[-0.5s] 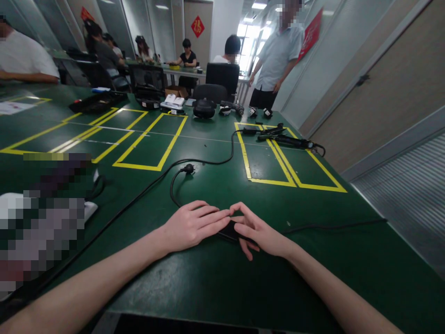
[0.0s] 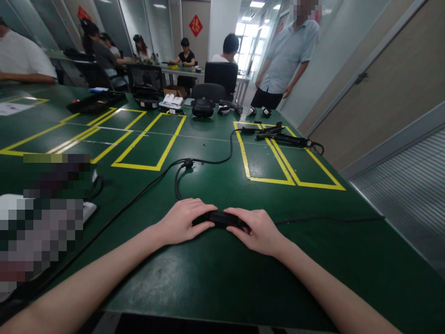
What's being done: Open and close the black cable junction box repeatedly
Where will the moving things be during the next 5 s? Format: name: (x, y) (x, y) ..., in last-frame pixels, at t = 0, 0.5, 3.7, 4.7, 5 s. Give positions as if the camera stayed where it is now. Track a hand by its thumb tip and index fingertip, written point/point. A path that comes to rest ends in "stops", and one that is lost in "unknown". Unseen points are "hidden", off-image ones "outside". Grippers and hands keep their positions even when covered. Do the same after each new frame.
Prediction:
black junction box lid: (222, 217) (222, 218) (322, 186) (311, 184) (272, 183)
black junction box base: (222, 224) (222, 225) (320, 193) (309, 190) (264, 188)
black power cord with inline circuit board: (222, 220) (222, 221) (328, 190) (322, 187) (278, 186)
left hand: (214, 223)/(217, 212) (216, 225)/(218, 215) (211, 225)/(219, 221) stops
right hand: (228, 228)/(222, 216) (226, 229)/(221, 219) (330, 187)/(341, 186) (326, 185)/(321, 190) (277, 185)/(276, 187)

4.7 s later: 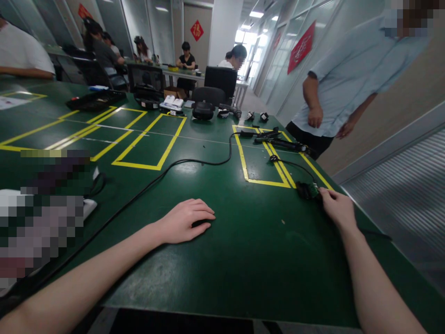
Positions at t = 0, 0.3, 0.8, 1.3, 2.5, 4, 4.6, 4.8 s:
black junction box lid: (305, 187) (269, 186) (218, 200) (215, 212) (215, 204) (215, 200) stops
black junction box base: (303, 193) (262, 190) (204, 205) (196, 210) (200, 247) (210, 247) stops
black power cord with inline circuit board: (315, 190) (274, 188) (220, 212) (218, 230) (216, 223) (216, 226) (216, 226) (216, 220)
left hand: (210, 224)/(216, 223) (209, 224)/(216, 222) (202, 208)/(210, 205) (189, 206)/(199, 207) (212, 244)/(209, 216) (196, 167)/(202, 160) (189, 172)/(196, 171) (191, 166)/(196, 164)
right hand: (319, 189)/(314, 193) (274, 187)/(273, 189) (221, 223)/(216, 214) (229, 233)/(212, 228) (221, 228)/(210, 214) (216, 236)/(210, 218) (217, 236)/(210, 217) (217, 228)/(212, 214)

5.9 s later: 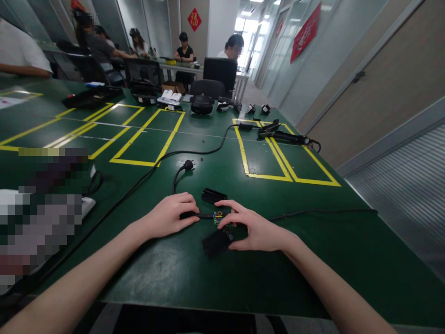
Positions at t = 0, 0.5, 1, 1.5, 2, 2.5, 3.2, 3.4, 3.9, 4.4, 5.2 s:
black junction box lid: (214, 196) (214, 196) (214, 196) (214, 196) (214, 196) (214, 196) (216, 201) (216, 202) (215, 203) (216, 203) (213, 214)
black junction box base: (217, 242) (208, 228) (208, 228) (213, 216) (213, 216) (214, 216) (214, 221) stops
black power cord with inline circuit board: (221, 218) (221, 210) (207, 225) (213, 213) (213, 213) (213, 212) (214, 217) stops
left hand: (198, 218)/(197, 218) (195, 206)/(194, 208) (182, 211)/(170, 217) (192, 206)/(183, 211) (196, 210)/(197, 213) (199, 214)/(201, 202) (199, 223)/(209, 201) (199, 222)/(211, 196) (199, 222)/(211, 197) (200, 223)/(212, 196) (201, 223)/(209, 211)
right hand: (232, 249)/(220, 233) (228, 219)/(226, 206) (226, 222)/(236, 228) (231, 213)/(232, 216) (228, 207)/(231, 213) (230, 207)/(223, 194) (225, 209)/(219, 197) (226, 207)/(219, 198) (227, 208)/(219, 202) (227, 208)/(219, 203) (223, 223)/(222, 217)

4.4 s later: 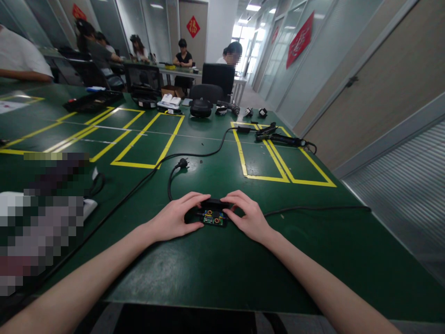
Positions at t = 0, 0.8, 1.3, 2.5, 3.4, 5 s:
black junction box lid: (216, 204) (212, 215) (214, 214) (215, 219) (299, 162) (304, 178)
black junction box base: (214, 223) (212, 222) (214, 222) (215, 226) (297, 167) (303, 183)
black power cord with inline circuit board: (213, 218) (212, 218) (214, 218) (215, 222) (299, 164) (304, 180)
left hand: (200, 223)/(211, 197) (201, 224)/(208, 212) (203, 222)/(207, 213) (210, 227)/(215, 213) (205, 219)/(216, 210) (205, 223)/(213, 218)
right hand: (226, 209)/(219, 204) (222, 223)/(222, 218) (220, 226)/(218, 215) (217, 227)/(214, 220) (295, 167)/(308, 170) (294, 183)/(303, 185)

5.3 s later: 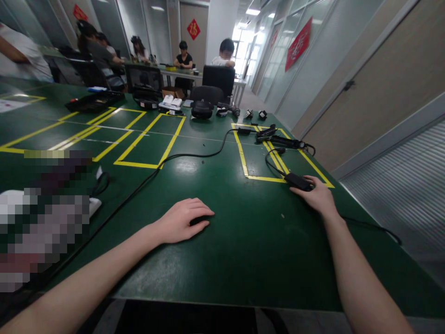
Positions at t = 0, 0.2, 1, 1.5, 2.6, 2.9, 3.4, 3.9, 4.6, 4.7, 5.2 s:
black junction box lid: (300, 180) (297, 180) (320, 182) (315, 184) (295, 178) (248, 182) (218, 212) (219, 202) (214, 196) stops
black junction box base: (299, 184) (297, 185) (303, 188) (301, 188) (287, 183) (241, 193) (217, 246) (216, 245) (218, 227) stops
black power cord with inline circuit board: (300, 181) (297, 182) (302, 183) (301, 185) (294, 182) (251, 189) (218, 227) (218, 219) (220, 213) (219, 211) (216, 207)
left hand: (208, 222)/(215, 218) (208, 222)/(214, 218) (208, 223)/(214, 220) (208, 223)/(214, 220) (208, 223)/(214, 221) (208, 221)/(214, 219) (213, 243)/(211, 224) (207, 232)/(219, 209) (201, 215)/(206, 210) (200, 211)/(206, 210) (197, 208)/(202, 205)

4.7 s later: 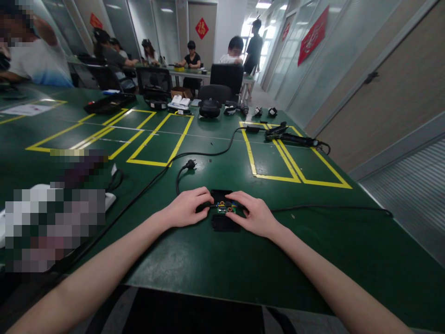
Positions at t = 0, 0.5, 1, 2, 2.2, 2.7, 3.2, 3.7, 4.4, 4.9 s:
black junction box base: (225, 224) (226, 224) (222, 222) (223, 221) (223, 221) (223, 221) (223, 221) (221, 211) stops
left hand: (207, 208)/(213, 207) (204, 205)/(209, 202) (209, 216)/(213, 197) (205, 201)/(205, 201) (205, 199)/(203, 201) (205, 199)/(201, 207) (207, 210)/(202, 213) (204, 208)/(200, 208) (203, 206)/(199, 210) (206, 203)/(198, 208)
right hand: (228, 212)/(222, 200) (234, 219)/(228, 196) (232, 219)/(226, 195) (245, 197)/(259, 208) (246, 198)/(261, 209) (247, 198)/(266, 209) (246, 203)/(265, 215) (244, 207)/(255, 217) (241, 214)/(249, 221) (239, 207)/(247, 217)

